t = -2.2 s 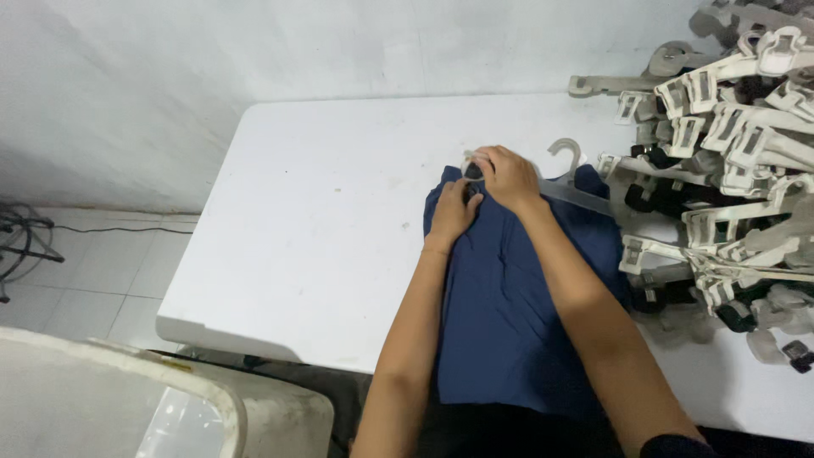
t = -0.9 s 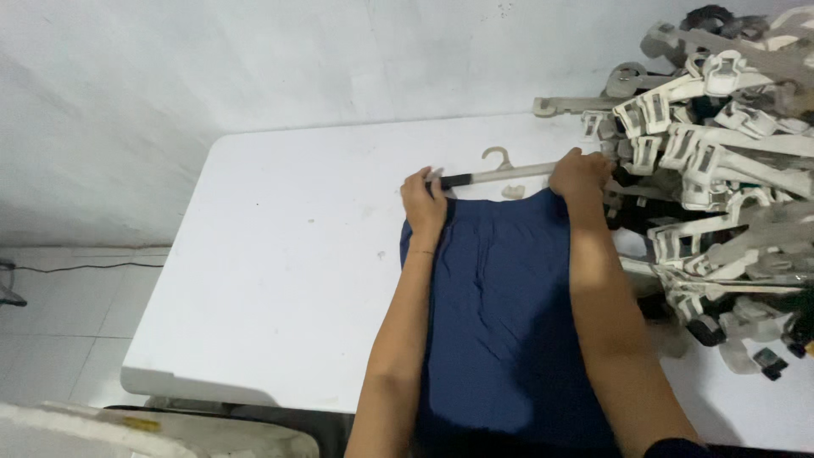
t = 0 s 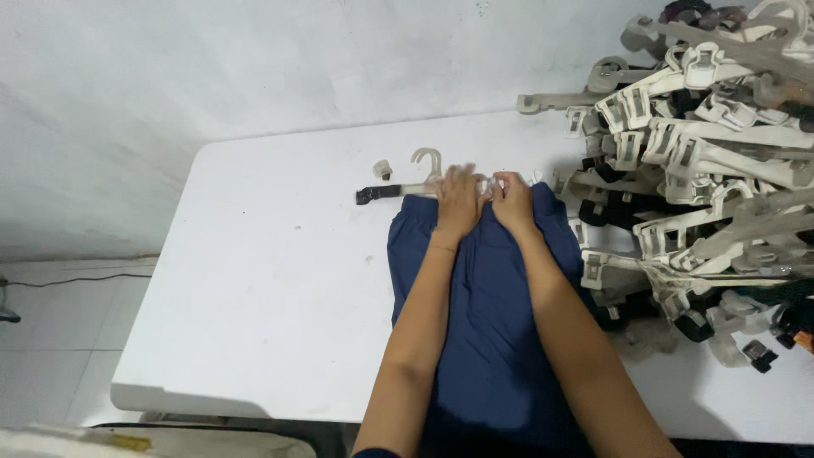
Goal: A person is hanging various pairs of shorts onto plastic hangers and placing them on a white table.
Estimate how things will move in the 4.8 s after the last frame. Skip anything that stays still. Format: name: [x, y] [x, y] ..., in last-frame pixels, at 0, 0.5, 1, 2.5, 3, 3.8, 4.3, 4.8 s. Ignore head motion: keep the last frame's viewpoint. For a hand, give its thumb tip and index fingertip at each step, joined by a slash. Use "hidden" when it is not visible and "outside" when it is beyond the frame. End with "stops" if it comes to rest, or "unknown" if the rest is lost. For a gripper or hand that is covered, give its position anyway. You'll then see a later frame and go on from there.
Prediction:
navy blue shorts: [490, 318] [490, 318] [490, 318] [447, 349] [445, 338] [448, 336] stops
translucent plastic clip hanger: [432, 188] [432, 195] [425, 200] [428, 201] [433, 217] [425, 223] [424, 227] [431, 237]
left hand: [488, 198]/[479, 179] [489, 199]/[482, 182] [475, 206]/[461, 187] [483, 240]/[468, 227] [488, 238]/[477, 223] [482, 214]/[481, 199] [480, 207]/[481, 200] [492, 230]/[487, 214]
right hand: [495, 187]/[496, 175] [492, 198]/[491, 172] [495, 199]/[509, 192] [480, 195]/[489, 178] [488, 220]/[488, 200] [493, 213]/[506, 206] [480, 228]/[495, 217] [501, 218]/[508, 217]

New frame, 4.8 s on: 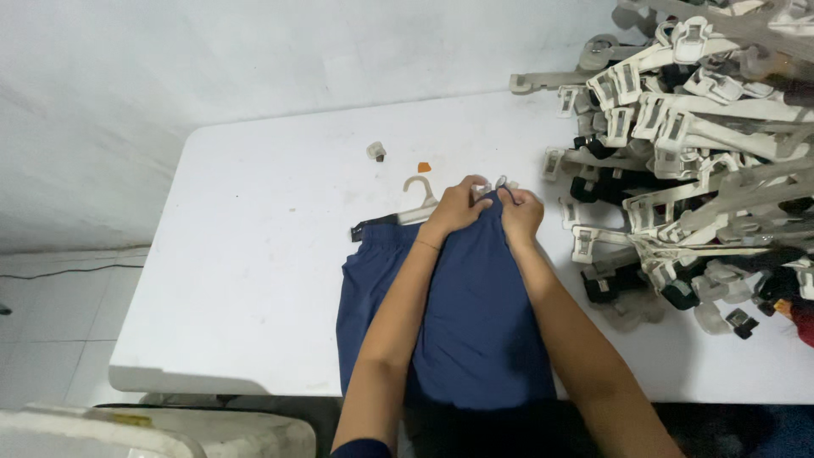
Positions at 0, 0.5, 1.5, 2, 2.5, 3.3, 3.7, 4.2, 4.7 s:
translucent plastic clip hanger: [429, 211] [427, 211] [427, 212] [423, 212] [422, 180] [426, 215] stops
left hand: [489, 203]/[484, 187] [494, 215]/[477, 193] [484, 207]/[469, 200] [483, 207]/[461, 208] [475, 204]/[464, 196] [474, 204]/[463, 203] [476, 205]/[462, 211] [478, 206]/[469, 206] [480, 202]/[472, 199]

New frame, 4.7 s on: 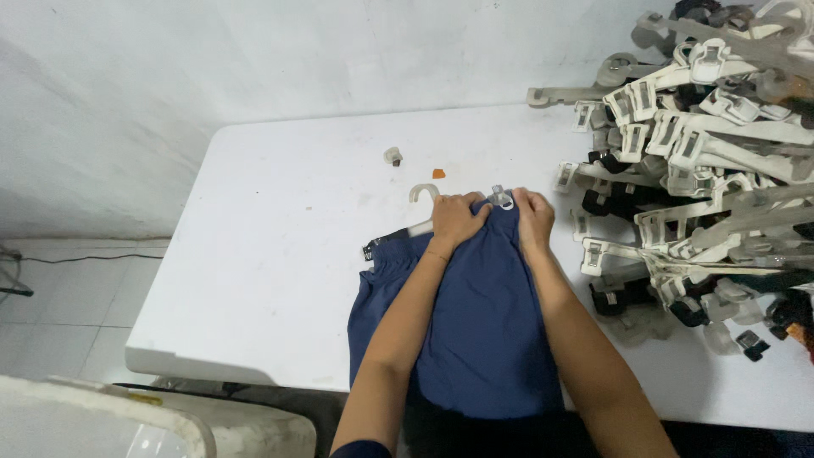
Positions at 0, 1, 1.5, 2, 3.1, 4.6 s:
translucent plastic clip hanger: [436, 223] [444, 224] [446, 224] [449, 221] [462, 218] [459, 220]
left hand: [490, 207]/[483, 203] [509, 216]/[502, 209] [510, 217]/[506, 211] [504, 221]/[499, 205] [394, 235]/[374, 219] [387, 238]/[383, 226]
right hand: [512, 195]/[513, 194] [513, 197]/[502, 196] [520, 191]/[511, 207] [526, 183]/[516, 207] [514, 201]/[521, 219] [391, 246]/[382, 239]

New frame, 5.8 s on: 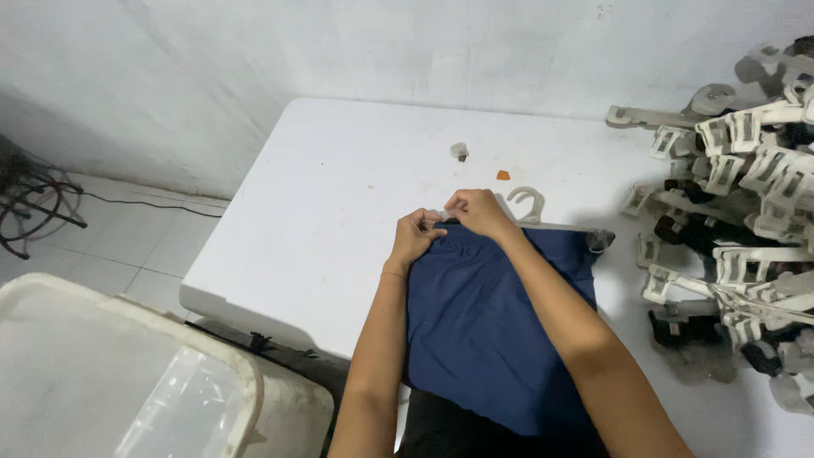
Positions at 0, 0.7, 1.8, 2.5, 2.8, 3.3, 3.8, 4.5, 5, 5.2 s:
right hand: [455, 211]/[450, 208] [449, 234]/[447, 215] [448, 210]/[450, 215] [456, 214]/[454, 203] [456, 200]/[458, 195] [449, 213]/[444, 210] [447, 215]/[448, 208] [444, 230]/[446, 209] stops

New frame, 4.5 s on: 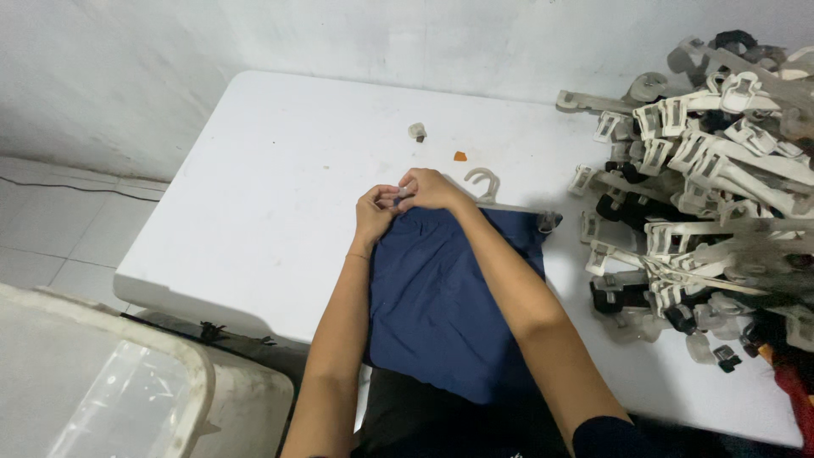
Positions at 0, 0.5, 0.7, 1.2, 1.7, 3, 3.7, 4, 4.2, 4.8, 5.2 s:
small translucent hanger clip: [417, 132] [417, 132] [417, 132] [417, 132] [417, 132] [415, 180] [394, 203] [393, 203] [394, 203] [403, 205] [403, 207]
left hand: [409, 209]/[401, 189] [410, 207]/[404, 194] [410, 208]/[406, 193] [411, 208]/[403, 196] [404, 208]/[403, 196] [401, 200]/[400, 194] [397, 201]/[404, 195] [397, 201]/[403, 194] [396, 199]/[401, 194] [405, 210]/[403, 196] [406, 212]/[405, 198]
right hand: [403, 208]/[404, 187] [405, 205]/[405, 197] [404, 207]/[405, 195] [405, 206]/[404, 196] [405, 205]/[406, 197] [420, 183]/[419, 174] [402, 203]/[399, 196] [402, 203]/[400, 195] [405, 203]/[403, 196] [421, 185]/[426, 173] [417, 187]/[420, 179]

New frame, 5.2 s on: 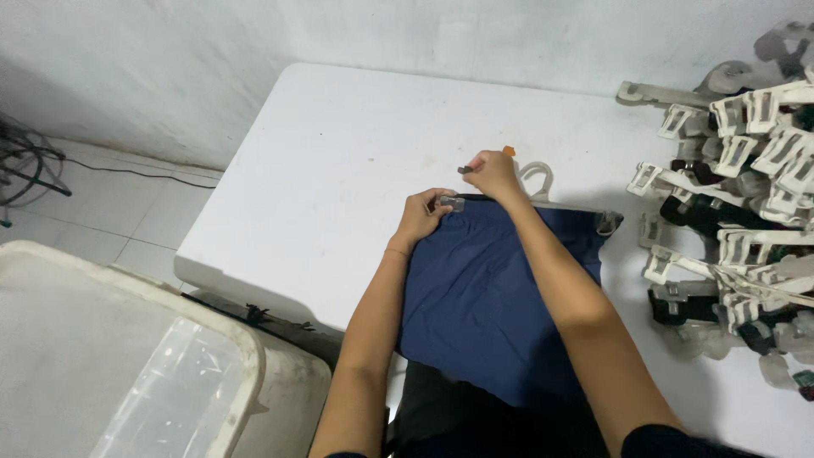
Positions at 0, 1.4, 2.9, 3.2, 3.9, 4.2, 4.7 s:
right hand: [466, 184]/[470, 175] [452, 191]/[456, 189] [453, 194]/[465, 195] [452, 191]/[459, 195] [446, 208]/[458, 190] [446, 197]/[456, 191] [454, 210]/[459, 194]

